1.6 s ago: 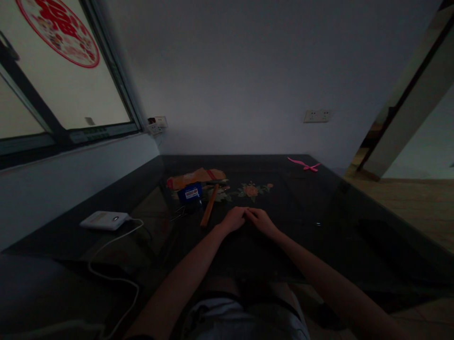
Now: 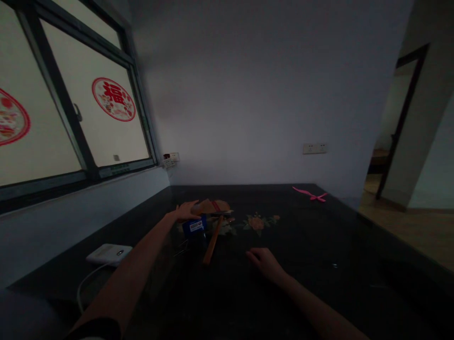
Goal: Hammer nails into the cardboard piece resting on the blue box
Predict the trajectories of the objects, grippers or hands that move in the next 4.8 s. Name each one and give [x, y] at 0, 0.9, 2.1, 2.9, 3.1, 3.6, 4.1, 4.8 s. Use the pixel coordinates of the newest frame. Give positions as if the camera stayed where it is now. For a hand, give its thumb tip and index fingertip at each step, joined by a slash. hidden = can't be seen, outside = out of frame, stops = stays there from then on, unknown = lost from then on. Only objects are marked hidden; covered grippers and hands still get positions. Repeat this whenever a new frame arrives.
wooden-handled hammer: [214, 238] [211, 240] [265, 244] [298, 253] [298, 253] [300, 267] stops
brown cardboard piece with red stripes: hidden [205, 208] [204, 208] [227, 213] [239, 218] [260, 228] stops
small blue box: [195, 228] [195, 228] [195, 227] [213, 231] [226, 235] [243, 246] stops
right hand: [247, 252]/[251, 263] [210, 232]/[215, 228] [263, 247]/[260, 239] [293, 251]/[290, 243] [294, 252]/[291, 244] [295, 254]/[297, 261] [285, 253]/[284, 246] [295, 253]/[290, 250]

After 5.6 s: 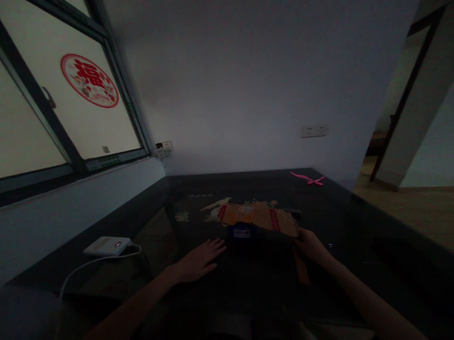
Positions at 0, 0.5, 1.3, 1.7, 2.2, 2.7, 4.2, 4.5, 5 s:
left hand: [216, 266]/[227, 248] [262, 280]/[274, 259] [259, 273]/[271, 260] [259, 274]/[272, 260] [234, 239]/[242, 236] [215, 213]/[215, 207] unknown
right hand: [292, 237]/[286, 236] [294, 238]/[287, 236] [294, 236]/[287, 234] [295, 236]/[288, 235] [296, 235]/[288, 231] [305, 215]/[296, 216] [301, 217]/[293, 213] [297, 220]/[293, 219] [295, 222]/[292, 224]

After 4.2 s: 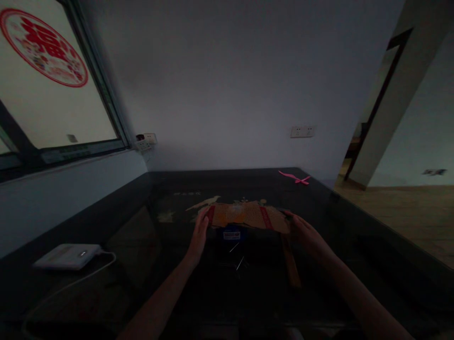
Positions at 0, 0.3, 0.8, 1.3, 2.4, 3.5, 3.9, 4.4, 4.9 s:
thin steel nail: [234, 247] [234, 247] [233, 246] [220, 245] [229, 238] [216, 205] stops
right hand: [292, 217]/[284, 213] [288, 220]/[284, 219] [286, 223]/[282, 224] [286, 224]/[282, 226] [285, 227]/[280, 227] [275, 236]/[282, 237] [275, 238]/[282, 242] [279, 239]/[284, 240] [282, 239]/[284, 237]

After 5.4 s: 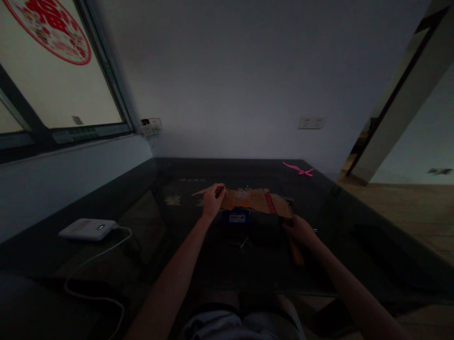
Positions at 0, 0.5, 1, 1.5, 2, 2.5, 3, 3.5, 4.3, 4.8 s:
wooden-handled hammer: [292, 236] [301, 232] [302, 233] [304, 233] [306, 213] [302, 194] [252, 206] [252, 207] [250, 209] [253, 206]
right hand: [285, 225]/[286, 223] [291, 225]/[289, 220] [292, 224]/[289, 218] [294, 224]/[290, 217] [301, 209]/[302, 202] [298, 193]/[294, 188] [244, 206]/[241, 187] [243, 207]/[241, 189] [242, 211]/[240, 192] [242, 211]/[241, 192]

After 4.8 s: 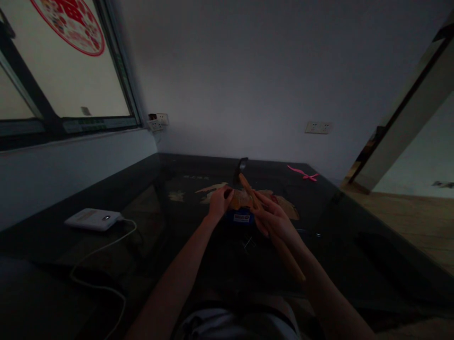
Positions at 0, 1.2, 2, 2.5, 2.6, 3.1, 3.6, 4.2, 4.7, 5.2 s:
wooden-handled hammer: [262, 208] [256, 211] [257, 213] [283, 206] [285, 206] [287, 215] [287, 214] [287, 217] [284, 219] [281, 218]
thin steel nail: hidden hidden hidden hidden hidden hidden [245, 246] [247, 218] [235, 187] [236, 191]
left hand: [232, 192]/[232, 192] [232, 193]/[232, 193] [232, 193]/[232, 194] [232, 193]/[232, 194] [232, 193]/[232, 194] [230, 201]/[233, 200] [241, 251]/[243, 247] [241, 223]/[244, 220] [235, 186]/[234, 185] [236, 191]/[236, 190]
right hand: [251, 212]/[249, 193] [248, 212]/[246, 193] [249, 214]/[247, 195] [284, 206]/[277, 198] [287, 207]/[279, 198] [282, 218]/[276, 211] [282, 217]/[279, 214] [282, 217]/[279, 214] [277, 219]/[275, 215] [274, 220]/[272, 216]

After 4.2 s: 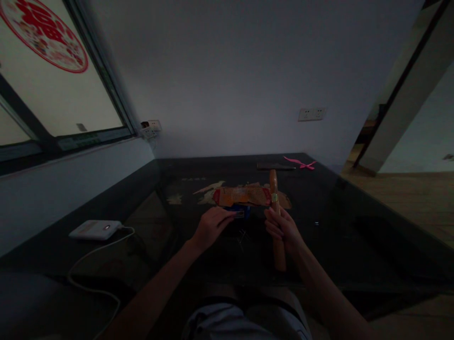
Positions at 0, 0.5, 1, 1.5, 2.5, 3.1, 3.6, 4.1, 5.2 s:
wooden-handled hammer: [275, 208] [272, 210] [270, 210] [262, 187] [256, 187] [257, 196] [257, 193] [257, 193] [257, 199]
thin steel nail: [237, 213] [226, 184] [228, 188] [228, 189] [228, 188] [226, 192] [228, 190] [229, 190] [226, 193]
left hand: [231, 219]/[235, 215] [226, 183]/[225, 182] [228, 188]/[228, 187] stops
right hand: [269, 209]/[267, 206] [266, 211]/[264, 207] [262, 212]/[261, 209] [253, 196]/[252, 191] [249, 200]/[247, 197] [249, 205]/[246, 200] [248, 204]/[245, 200] [248, 204]/[245, 199] [250, 207]/[248, 204]

